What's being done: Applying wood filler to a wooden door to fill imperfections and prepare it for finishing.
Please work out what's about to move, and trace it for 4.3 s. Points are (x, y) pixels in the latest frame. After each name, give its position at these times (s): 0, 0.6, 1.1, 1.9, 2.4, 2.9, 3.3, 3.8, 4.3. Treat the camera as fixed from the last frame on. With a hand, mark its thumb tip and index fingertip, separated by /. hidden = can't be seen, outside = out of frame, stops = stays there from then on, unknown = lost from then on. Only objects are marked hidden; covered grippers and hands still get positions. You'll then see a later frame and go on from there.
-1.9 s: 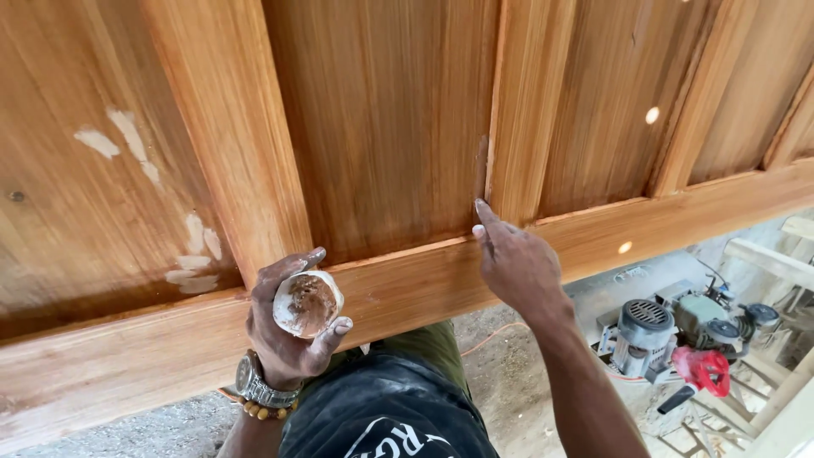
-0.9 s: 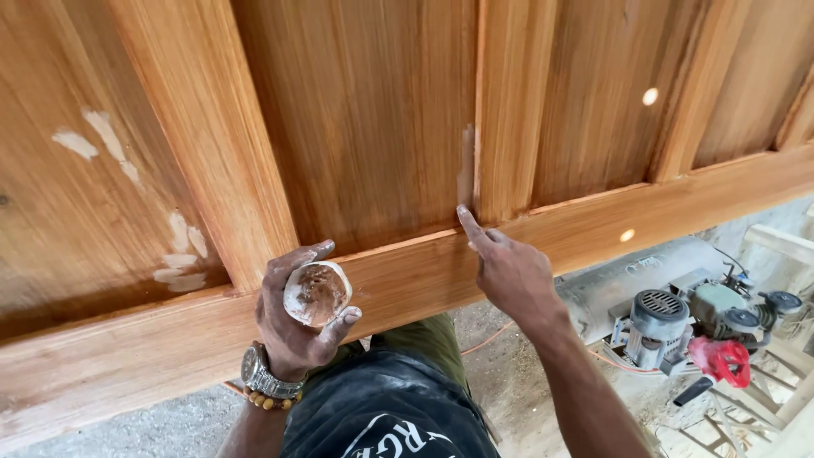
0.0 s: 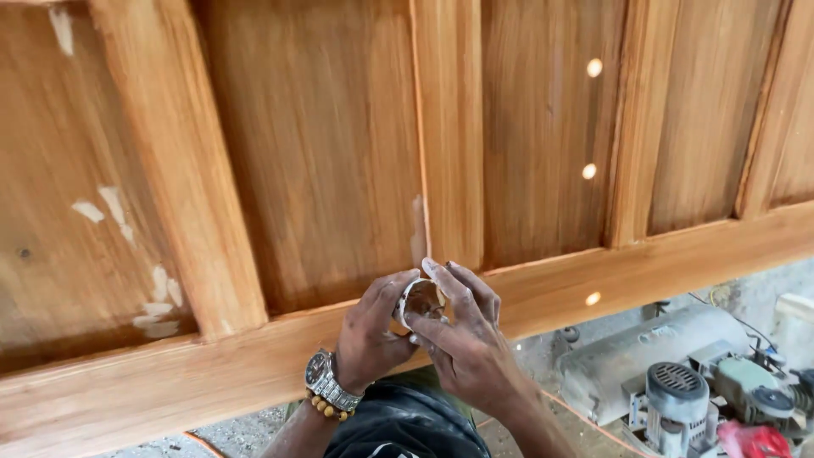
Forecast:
small white cup of wood filler: (421, 305) (512, 211) (353, 139) (352, 134) (355, 126) stops
left hand: (419, 324)/(415, 277) (522, 224)/(498, 184) (389, 132)/(330, 126) (391, 128)/(331, 124) (394, 120)/(336, 116) stops
right hand: (418, 329)/(404, 317) (533, 242)/(532, 226) (549, 33)/outside (529, 130)/(497, 101) (527, 128)/(487, 95) (533, 125)/(492, 99) (550, 117)/(515, 95) (552, 127)/(516, 99) (532, 157)/(491, 133)

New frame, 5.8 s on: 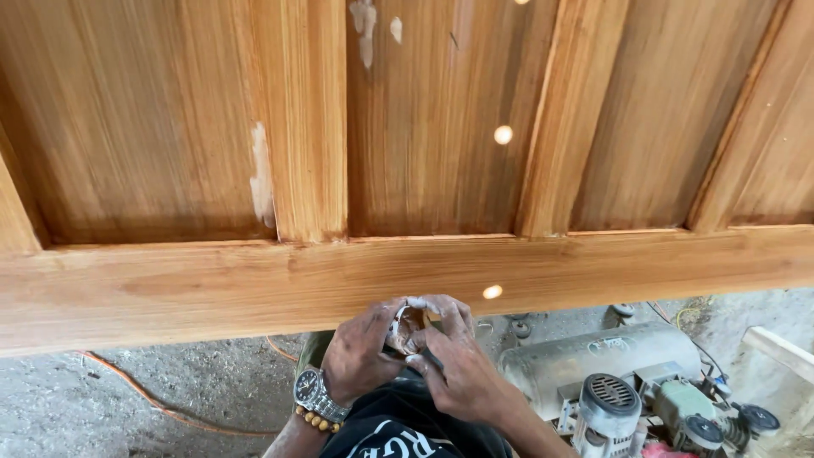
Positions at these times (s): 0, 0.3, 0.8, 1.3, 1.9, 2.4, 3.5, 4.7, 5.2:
small white cup of wood filler: (410, 329) (417, 312) (314, 272) (122, 38) (123, 42) (124, 55) (128, 86) (131, 96) (131, 97)
left hand: (418, 352)/(405, 301) (432, 332)/(411, 286) (349, 266)/(303, 243) (173, 37)/(99, 33) (173, 32)/(106, 37) (174, 52)/(89, 40) (171, 85)/(117, 95) (173, 86)/(140, 110) (168, 84)/(156, 120)
right hand: (414, 361)/(414, 349) (443, 336)/(438, 319) (481, 215)/(469, 193) (512, 48)/(513, 4) (478, 13)/outside (478, 8)/outside outside outside outside

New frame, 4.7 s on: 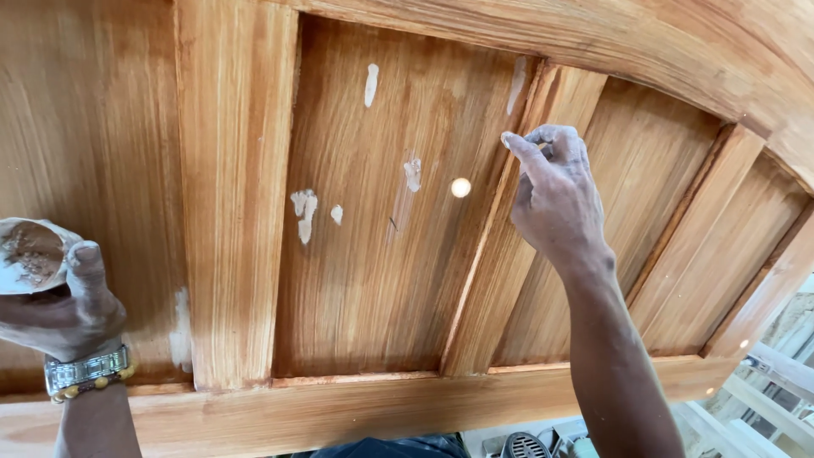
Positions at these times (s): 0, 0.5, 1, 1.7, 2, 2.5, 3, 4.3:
small white cup of wood filler: (33, 257) (34, 251) (35, 256) (40, 252) (43, 251) (37, 248) (37, 245) (43, 242)
left hand: (85, 248)/(44, 261) (81, 240)/(64, 260) (80, 241)/(73, 262) (79, 237)/(72, 249) (77, 241)/(73, 244) (81, 238)/(68, 248) (83, 236)/(81, 253) (83, 235)/(71, 247)
right hand: (533, 172)/(509, 137) (527, 184)/(501, 145) (519, 223)/(488, 186) (523, 239)/(490, 206) (513, 251)/(477, 216) (499, 256)/(470, 222) (489, 246)/(493, 201) (488, 270)/(479, 224)

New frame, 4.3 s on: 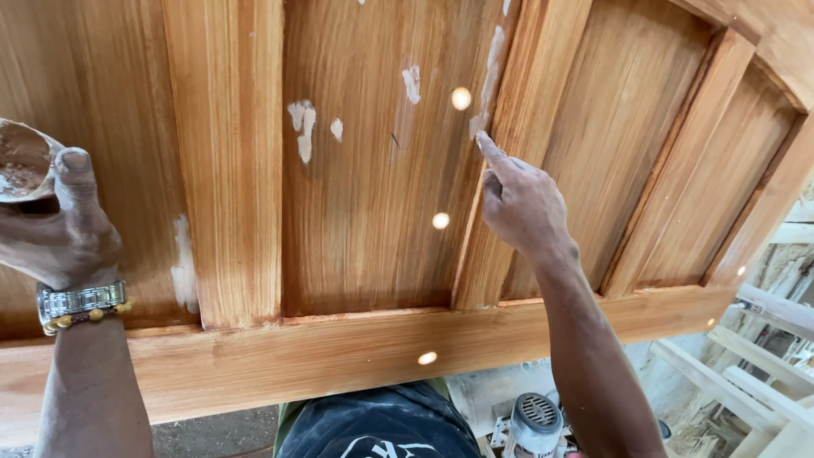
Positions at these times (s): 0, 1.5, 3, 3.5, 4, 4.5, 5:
small white cup of wood filler: (24, 162) (16, 166) (32, 155) (306, 257) (508, 276) (408, 226) (410, 229)
left hand: (67, 151)/(56, 175) (63, 160)/(29, 148) (54, 147)/(59, 184) (352, 271)/(325, 254) (512, 290)/(509, 247) (436, 227)/(390, 207) (433, 227)/(387, 206)
right hand: (494, 180)/(481, 134) (485, 229)/(470, 187) (492, 320)/(494, 286) (455, 352)/(472, 306) (519, 301)/(511, 290) (480, 147)/(474, 110) (482, 131)/(442, 87)

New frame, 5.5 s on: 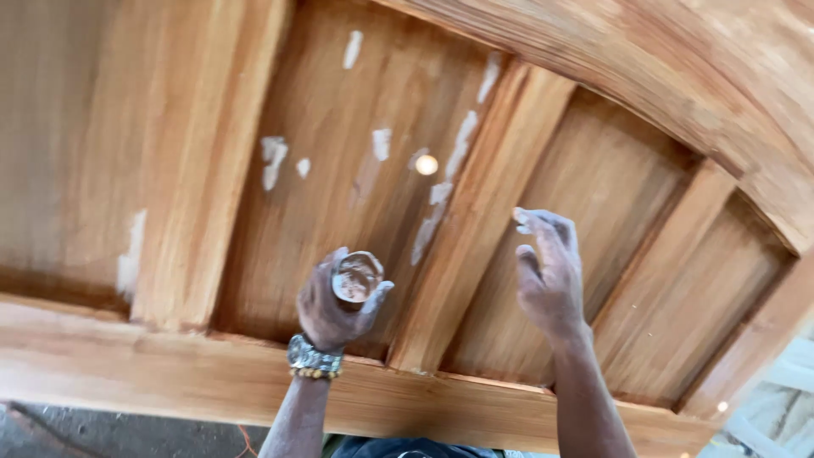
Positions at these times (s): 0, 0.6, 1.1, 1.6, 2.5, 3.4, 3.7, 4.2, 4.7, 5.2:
right hand: (522, 251)/(515, 213) (600, 214)/(593, 179) (590, 149)/(580, 95) (590, 143)/(578, 91) (609, 144)/(578, 105) (602, 141)/(578, 93) (613, 141)/(583, 98) (610, 148)/(572, 124) (562, 271)/(543, 238) (570, 277)/(545, 243)

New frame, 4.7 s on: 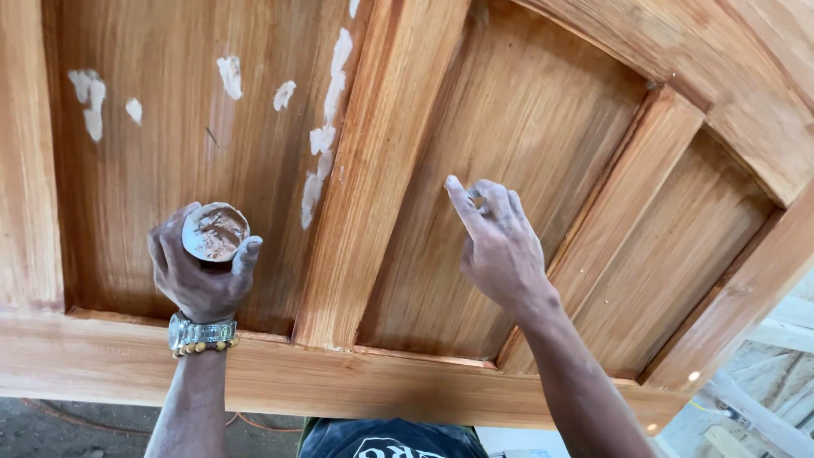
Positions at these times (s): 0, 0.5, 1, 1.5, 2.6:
right hand: (480, 227)/(452, 188) (488, 235)/(455, 194) (505, 250)/(495, 214) (452, 260)/(440, 217) (407, 320)/(375, 290)

